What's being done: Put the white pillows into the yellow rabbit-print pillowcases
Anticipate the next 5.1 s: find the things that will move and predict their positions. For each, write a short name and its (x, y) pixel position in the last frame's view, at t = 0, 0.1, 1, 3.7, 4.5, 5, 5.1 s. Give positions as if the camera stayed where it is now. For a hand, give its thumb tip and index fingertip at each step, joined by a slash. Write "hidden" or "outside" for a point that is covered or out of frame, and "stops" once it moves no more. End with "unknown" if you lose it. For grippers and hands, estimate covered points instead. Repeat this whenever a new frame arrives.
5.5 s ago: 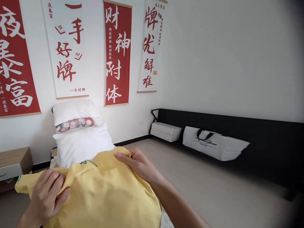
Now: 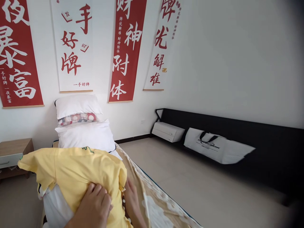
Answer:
yellow pillowcase: (80, 174) (82, 176) (101, 178) (96, 167) (53, 209) (51, 200) (51, 197)
white pillow: (57, 208) (58, 210) (75, 212) (77, 207) outside outside outside
left hand: (104, 198)/(108, 206) (110, 202)/(112, 210) (42, 153)/(43, 155) unknown

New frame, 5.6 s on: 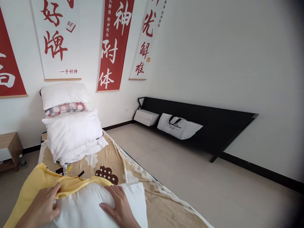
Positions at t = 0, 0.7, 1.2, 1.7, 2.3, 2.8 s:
yellow pillowcase: (40, 186) (42, 181) (51, 177) (36, 180) (41, 186) (40, 187)
white pillow: (95, 208) (90, 203) (89, 203) (88, 205) (92, 206) (91, 207)
left hand: (55, 202)/(61, 188) (70, 169)/(72, 172) (47, 168)/(59, 161) (59, 169)/(67, 167) (67, 182)/(74, 181) (65, 187)/(72, 181)
right hand: (99, 203)/(101, 189) (78, 209)/(79, 189) (79, 213)/(79, 191) (71, 216)/(72, 193) (74, 188)/(76, 186) (79, 186)/(79, 185)

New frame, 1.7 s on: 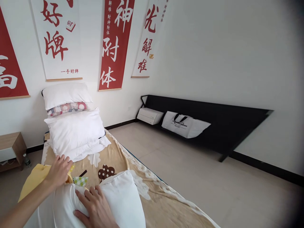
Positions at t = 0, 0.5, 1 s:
yellow pillowcase: (39, 179) (44, 185) (43, 186)
left hand: (61, 168)/(69, 166) (69, 182)/(76, 180) (67, 186)/(74, 180)
right hand: (73, 215)/(74, 193) (76, 187)/(78, 186) (81, 186)/(81, 185)

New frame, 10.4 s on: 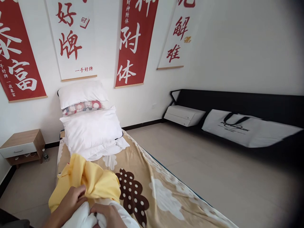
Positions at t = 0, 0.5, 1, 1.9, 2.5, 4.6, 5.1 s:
yellow pillowcase: (88, 179) (90, 186) (89, 189) (86, 182) (85, 183) (87, 180) (84, 183)
white pillow: (97, 217) (99, 225) outside (92, 223) (91, 222) (100, 227) (100, 227)
left hand: (85, 198)/(82, 201) (99, 202)/(90, 200) outside (69, 213)/(69, 219) (59, 212)/(65, 212) (83, 193)/(88, 194) (76, 204)/(84, 196)

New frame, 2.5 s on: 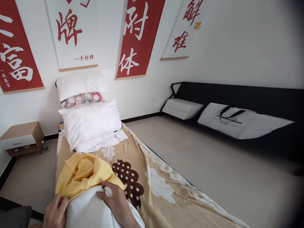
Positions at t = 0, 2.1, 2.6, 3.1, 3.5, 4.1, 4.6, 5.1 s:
yellow pillowcase: (85, 174) (87, 171) (84, 174) (83, 173) (84, 170) (83, 171) (83, 165) (80, 163)
white pillow: (93, 210) (101, 215) (100, 214) (95, 208) (90, 205) (92, 205) (86, 200) (75, 195)
left hand: (60, 201)/(66, 201) (84, 184)/(89, 185) (77, 194)/(84, 186) (74, 183)/(79, 186) (80, 178)/(84, 178) (83, 202)/(88, 185) (85, 179)/(85, 178) (78, 175)/(83, 179)

